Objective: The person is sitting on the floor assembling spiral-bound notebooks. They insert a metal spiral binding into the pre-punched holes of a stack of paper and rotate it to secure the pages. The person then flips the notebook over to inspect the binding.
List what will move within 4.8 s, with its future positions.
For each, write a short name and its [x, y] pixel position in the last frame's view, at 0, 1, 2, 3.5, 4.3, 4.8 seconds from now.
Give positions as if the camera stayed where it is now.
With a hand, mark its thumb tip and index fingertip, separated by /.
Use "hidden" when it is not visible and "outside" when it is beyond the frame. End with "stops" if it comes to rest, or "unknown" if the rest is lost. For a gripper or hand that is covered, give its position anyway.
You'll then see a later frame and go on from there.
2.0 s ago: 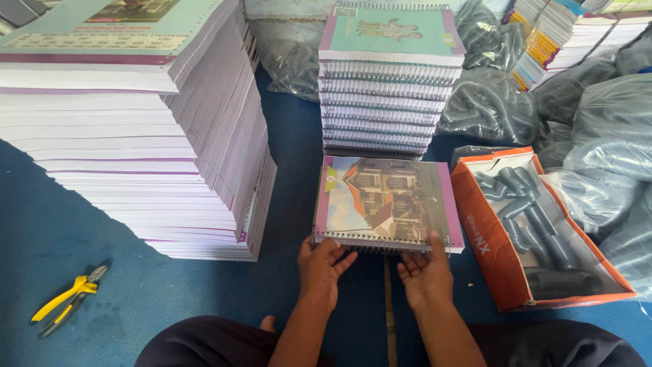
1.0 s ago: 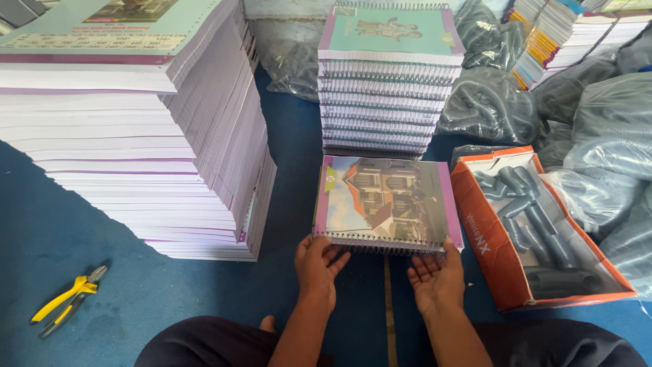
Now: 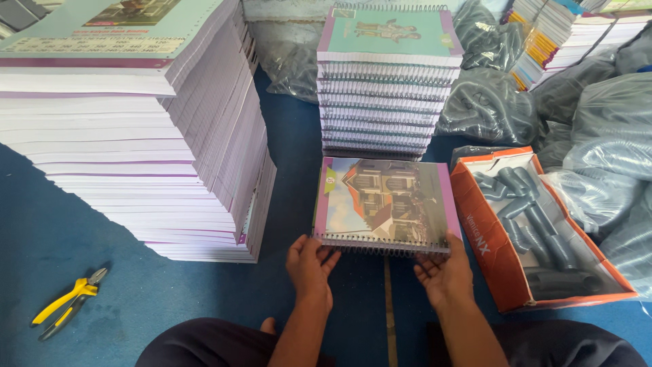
left hand: [316, 237]/[309, 234] [339, 231]/[344, 238] [358, 238]/[354, 235] [351, 236]/[350, 247] [322, 239]/[333, 238] [322, 236]/[334, 241]
right hand: [451, 233]/[434, 241] [437, 233]/[424, 248] [426, 238]/[418, 244] [432, 241]/[420, 242] [437, 237]/[428, 250] [459, 253]/[444, 251]

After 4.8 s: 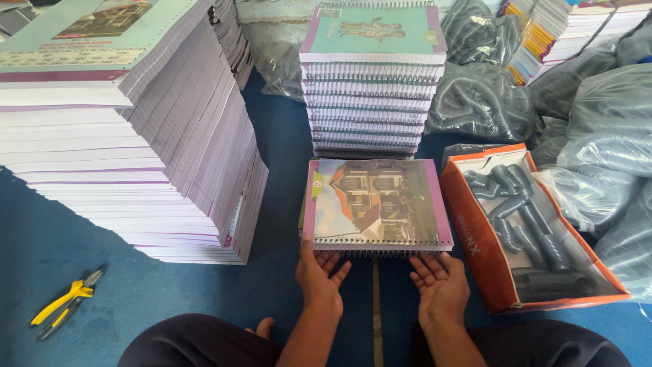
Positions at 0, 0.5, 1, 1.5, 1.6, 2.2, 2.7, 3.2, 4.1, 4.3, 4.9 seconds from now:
left hand: [308, 238]/[323, 243] [306, 235]/[321, 247] [302, 242]/[314, 240] [303, 243]/[314, 240] [302, 243]/[314, 240] [307, 232]/[319, 246] [345, 246]/[344, 242] [340, 237]/[344, 243] [309, 234]/[321, 246] [320, 239]/[326, 237] [338, 244]/[341, 241]
right hand: [447, 254]/[433, 251] [445, 248]/[443, 255] [445, 243]/[430, 255] [447, 242]/[433, 251] [445, 241]/[431, 252] [430, 248]/[423, 243] [422, 239]/[420, 257] [441, 242]/[421, 249] [445, 244]/[423, 242] [440, 239]/[423, 251] [428, 237]/[414, 253]

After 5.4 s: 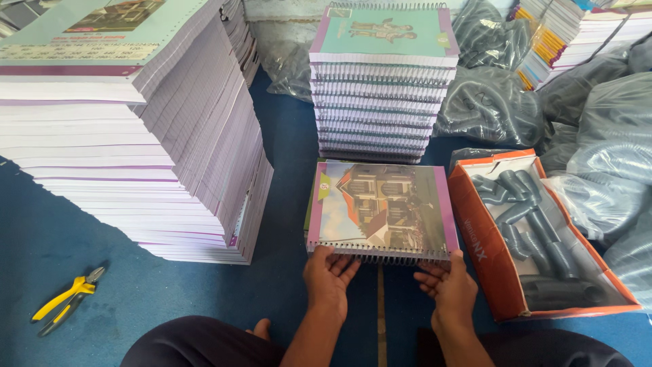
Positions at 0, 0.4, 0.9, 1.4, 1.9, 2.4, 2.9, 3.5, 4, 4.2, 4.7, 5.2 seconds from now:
left hand: [328, 244]/[335, 242] [333, 234]/[336, 253] [327, 241]/[333, 246] [321, 240]/[331, 241] [314, 242]/[329, 242] [309, 239]/[326, 240] [310, 240]/[317, 241] [326, 240]/[335, 241] [317, 243]/[330, 240] [323, 240]/[335, 243] [333, 244]/[339, 242] [334, 242]/[344, 242]
right hand: [457, 250]/[432, 259] [437, 251]/[428, 248] [433, 251]/[427, 250] [436, 251]/[423, 256] [424, 245]/[419, 263] [438, 250]/[424, 258] [454, 249]/[437, 262] [457, 243]/[438, 258] [457, 246]/[434, 252] [460, 245]/[434, 261] [458, 239]/[433, 259] [446, 243]/[432, 258]

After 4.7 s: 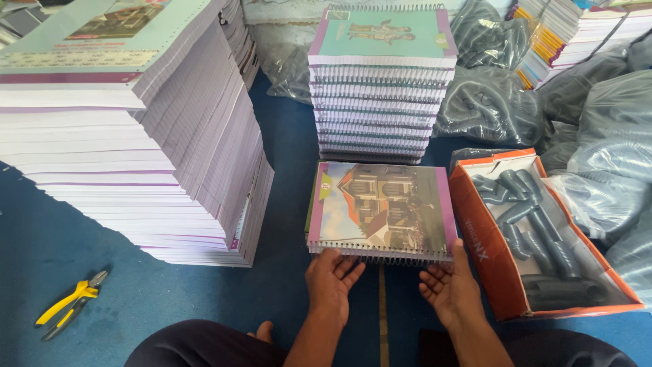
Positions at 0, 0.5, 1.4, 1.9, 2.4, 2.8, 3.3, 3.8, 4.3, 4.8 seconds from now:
purple spiral notebook with house cover: [383, 209] [385, 209] [382, 208] [383, 209] [384, 210] [384, 209] [383, 208] [403, 205] [392, 220] [374, 255]
left hand: [334, 246]/[340, 244] [335, 244]/[345, 244] [330, 239]/[339, 254] [328, 238]/[340, 251] [339, 250]/[346, 247] [338, 240]/[347, 253] [387, 274]/[386, 253] [387, 241]/[391, 233] [369, 219]/[372, 202] [353, 242]/[359, 214]
right hand: [459, 240]/[434, 261] [446, 244]/[433, 259] [445, 248]/[431, 251] [445, 249]/[430, 252] [437, 252]/[424, 255] [438, 250]/[423, 254] [428, 246]/[414, 266] [453, 252]/[436, 271] [448, 248]/[481, 204] [437, 261]/[446, 239]

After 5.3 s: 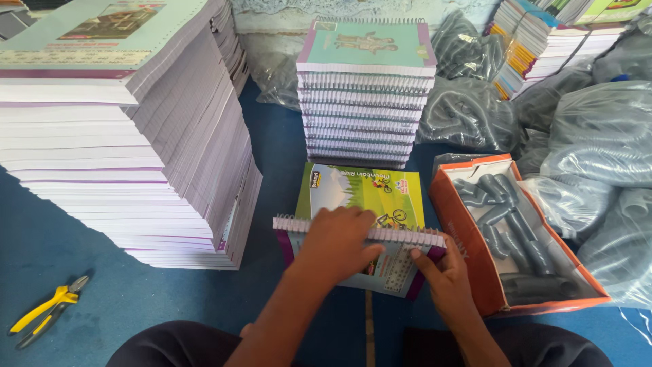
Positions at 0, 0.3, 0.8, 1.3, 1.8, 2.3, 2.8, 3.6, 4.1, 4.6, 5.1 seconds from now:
purple spiral notebook with house cover: [358, 255] [358, 249] [353, 255] [349, 272] [354, 243] stops
left hand: [381, 252]/[368, 227] [425, 243]/[423, 225] [422, 235]/[417, 224] [411, 241]/[414, 223] [416, 223]/[431, 213] [421, 225]/[432, 216] [420, 232]/[438, 218] [419, 229]/[431, 220] [416, 220]/[432, 200] [416, 222]/[429, 212] [423, 222]/[432, 200]
right hand: [416, 250]/[419, 234] [419, 247]/[421, 230] [434, 243]/[437, 229] [431, 242]/[422, 232] [437, 232]/[432, 222] [435, 229]/[431, 224] [443, 226]/[436, 222] [446, 221]/[434, 216] [443, 219]/[431, 215] [439, 219]/[432, 218] [444, 221]/[438, 212]

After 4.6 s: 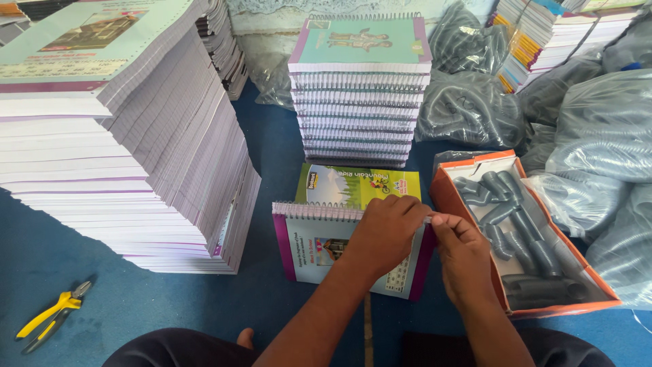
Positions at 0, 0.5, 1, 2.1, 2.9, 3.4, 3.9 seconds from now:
purple spiral notebook with house cover: [354, 251] [352, 248] [354, 245] [319, 274] [302, 255] [327, 258] [336, 263]
left hand: [413, 224]/[426, 213] [420, 224]/[429, 202] [395, 234]/[406, 204] [309, 232]/[276, 227] [321, 239]/[335, 188] [349, 250]/[356, 225] [369, 257]/[359, 232]
right hand: [438, 219]/[432, 218] [443, 222]/[437, 212] [412, 243]/[416, 230] [373, 351]/[358, 285] [386, 286]/[411, 238] [399, 270]/[401, 256] [420, 250]/[420, 233]

